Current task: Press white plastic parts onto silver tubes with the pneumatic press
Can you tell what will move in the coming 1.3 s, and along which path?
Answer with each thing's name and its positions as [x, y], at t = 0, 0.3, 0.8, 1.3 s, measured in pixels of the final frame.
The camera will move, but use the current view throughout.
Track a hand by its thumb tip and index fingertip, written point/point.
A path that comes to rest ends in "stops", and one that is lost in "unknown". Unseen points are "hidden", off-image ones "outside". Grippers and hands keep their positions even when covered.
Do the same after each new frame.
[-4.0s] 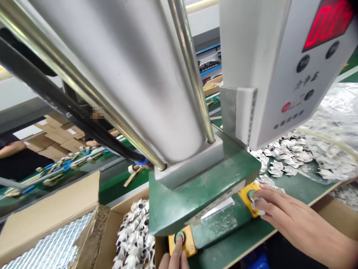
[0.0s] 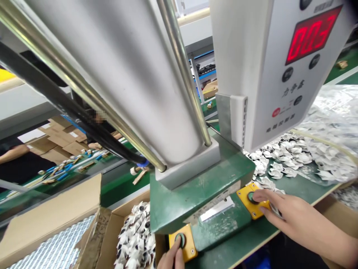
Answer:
white plastic part: [275, 208] [260, 200] [239, 199] [217, 198]
right hand: [264, 209]/[256, 200] [255, 186]/[246, 185] [201, 205]/[209, 207] [274, 180]/[266, 175]

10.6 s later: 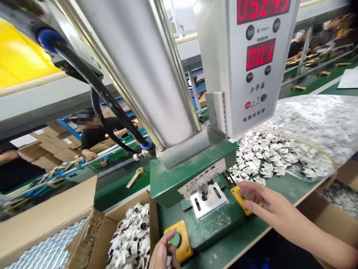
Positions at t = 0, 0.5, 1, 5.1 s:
white plastic part: [250, 199] [226, 197] [203, 195] hidden
right hand: [247, 201]/[237, 187] [190, 190]/[192, 192] [264, 179]/[254, 178] [248, 180]/[241, 179]

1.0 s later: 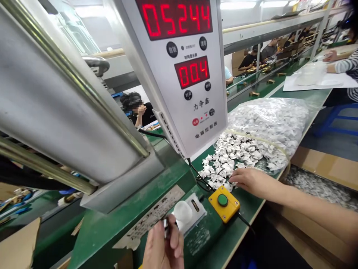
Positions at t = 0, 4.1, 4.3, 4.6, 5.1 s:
right hand: [238, 182]/[230, 183] [222, 188]/[217, 188] [241, 175]/[235, 173] [236, 179]/[231, 172] [183, 220]/[182, 225]

